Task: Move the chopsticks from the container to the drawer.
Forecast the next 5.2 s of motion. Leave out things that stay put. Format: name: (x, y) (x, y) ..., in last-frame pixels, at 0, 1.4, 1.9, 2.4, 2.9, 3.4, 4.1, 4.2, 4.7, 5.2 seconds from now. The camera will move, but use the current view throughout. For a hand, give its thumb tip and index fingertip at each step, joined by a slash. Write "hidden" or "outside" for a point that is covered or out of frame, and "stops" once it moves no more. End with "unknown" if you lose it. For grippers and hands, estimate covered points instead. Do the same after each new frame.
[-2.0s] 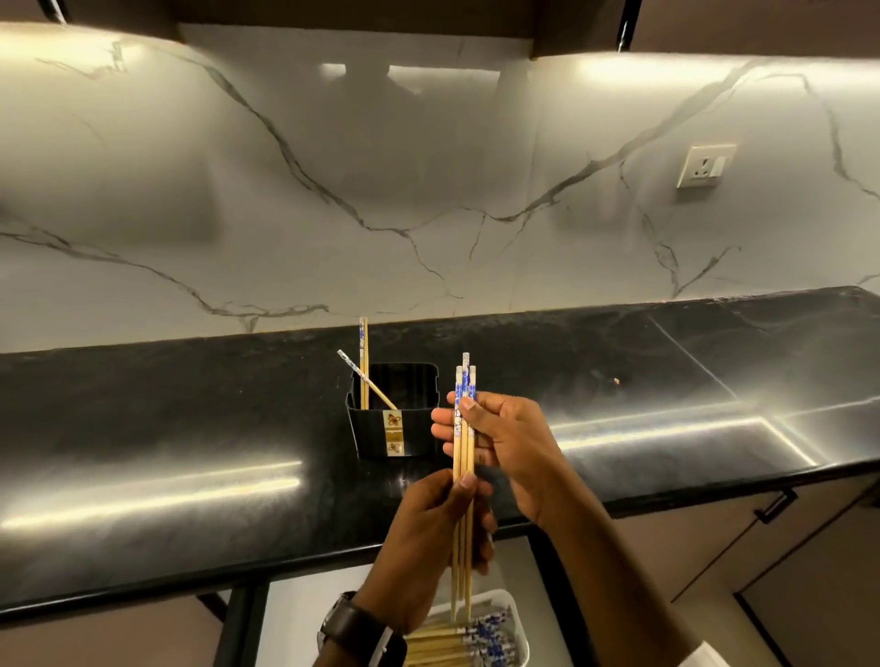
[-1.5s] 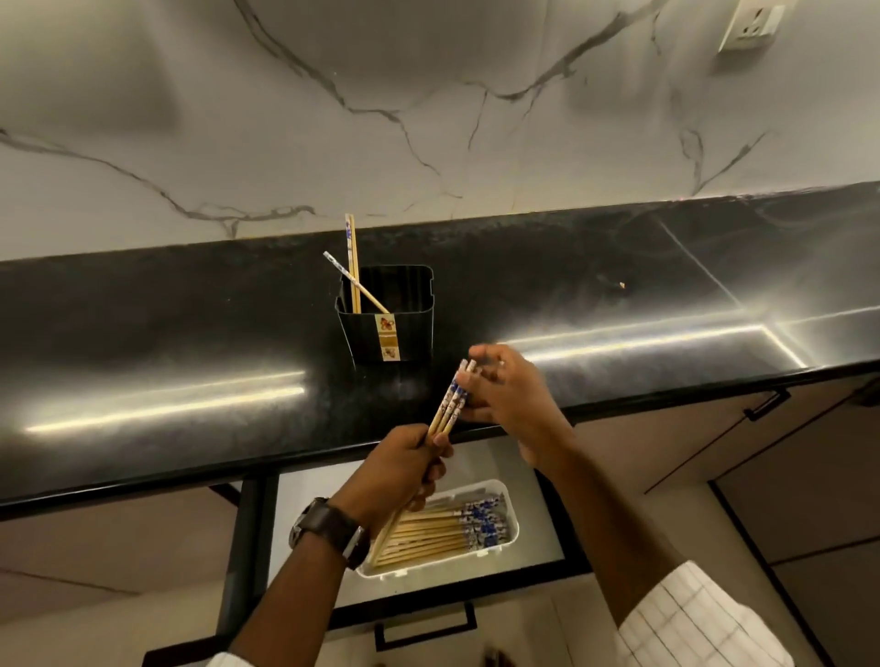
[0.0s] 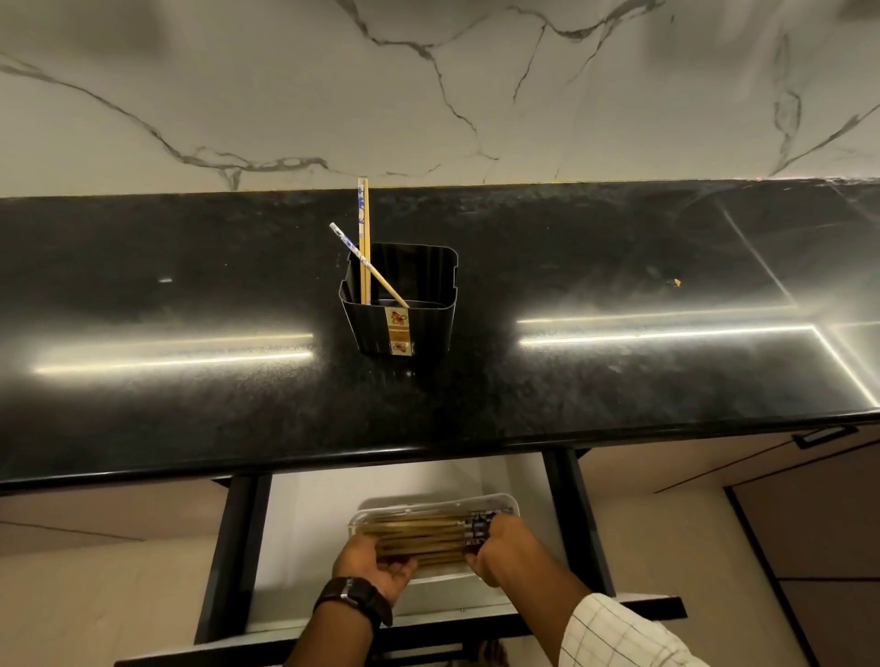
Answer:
three wooden chopsticks with blue-patterned tops: (366, 261) (361, 250) (357, 188) (423, 233) (521, 339) (451, 388) (374, 405) (371, 400) (345, 414) (313, 363)
left hand: (379, 542)/(384, 550) (397, 339)/(378, 277) (404, 336)/(371, 272) (430, 282)/(449, 271) (461, 414)/(475, 424) (431, 439)/(451, 457) (389, 430)/(406, 414) (392, 431)/(394, 412) (351, 434)/(373, 417) (313, 421)/(342, 419)
right hand: (489, 525)/(470, 527) (343, 239)/(354, 220) (358, 138)/(359, 118) (420, 222)/(418, 199) (587, 276)/(582, 254) (671, 306)/(708, 271) (426, 499)/(438, 487) (416, 514)/(420, 499) (406, 542)/(416, 529) (555, 566)/(552, 570)

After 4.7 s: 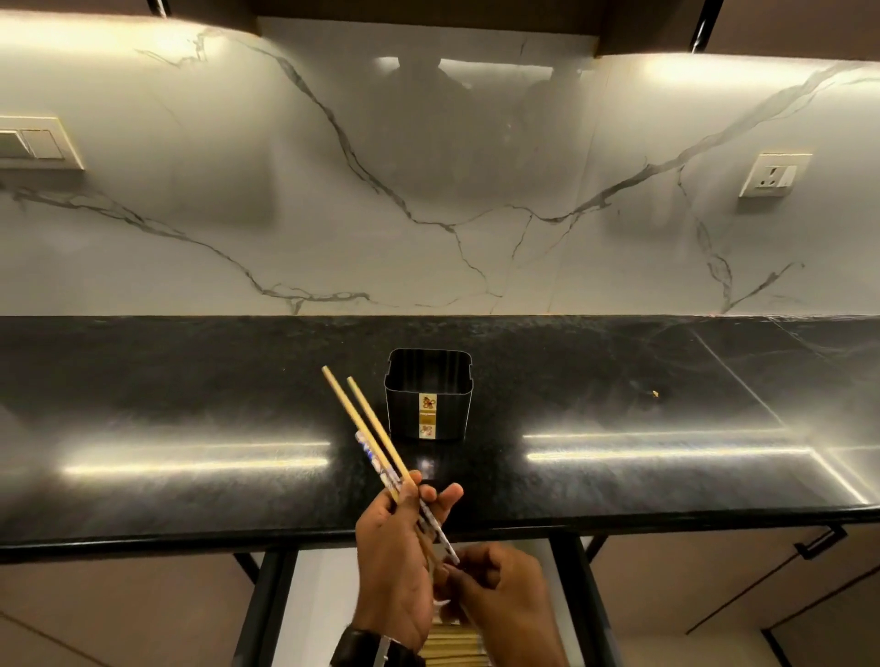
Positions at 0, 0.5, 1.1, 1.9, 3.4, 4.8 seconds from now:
three wooden chopsticks with blue-patterned tops: (393, 472) (375, 428) (492, 511) (500, 477) (446, 625) (443, 623)
left hand: (399, 484)/(415, 474) (373, 470)/(394, 471) (473, 534)/(489, 550) (459, 539)/(479, 562) (386, 620)/(390, 613) (368, 591)/(386, 608)
right hand: (439, 579)/(447, 570) (562, 600)/(559, 602) (509, 482)/(521, 470) (510, 450)/(505, 439) (501, 618)/(493, 618) (511, 617)/(507, 613)

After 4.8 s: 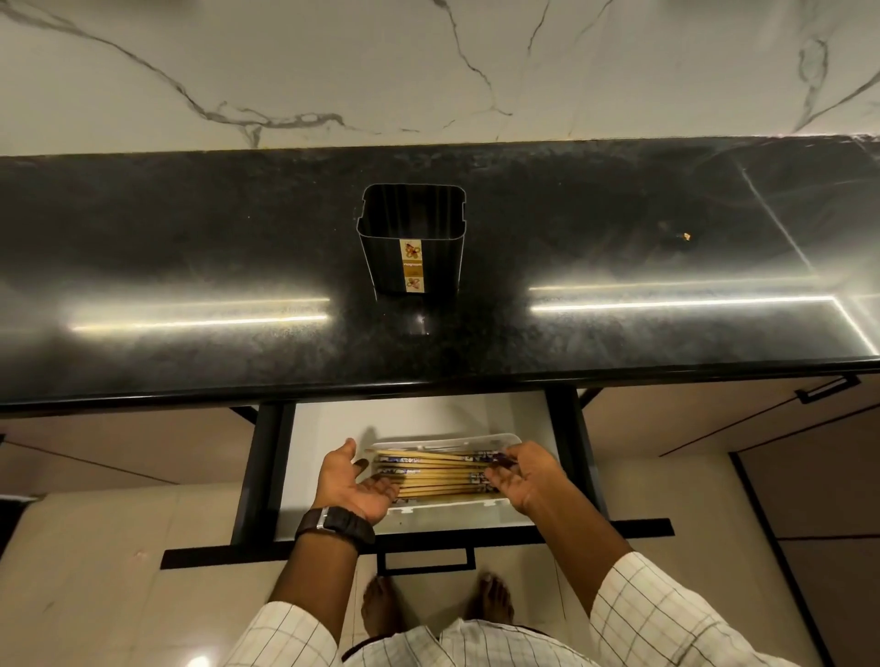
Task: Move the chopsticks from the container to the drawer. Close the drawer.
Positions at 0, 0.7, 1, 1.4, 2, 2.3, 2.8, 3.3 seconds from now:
white drawer with black frame and handle: (419, 474) (419, 474) (419, 474) (419, 474) (424, 475) (422, 465) (420, 428) (416, 430)
left hand: (358, 439)/(379, 452) (379, 427)/(399, 432) (352, 424)/(377, 435) (350, 487)/(376, 514) (383, 567)/(391, 572) (397, 550)/(393, 542) (385, 459)/(392, 461) (387, 428)/(390, 418)
right hand: (499, 458)/(496, 454) (484, 467)/(477, 466) (497, 467)/(483, 456) (537, 599)/(536, 618) (471, 565)/(464, 559) (460, 537)/(465, 535) (452, 455)/(453, 458) (447, 421)/(448, 422)

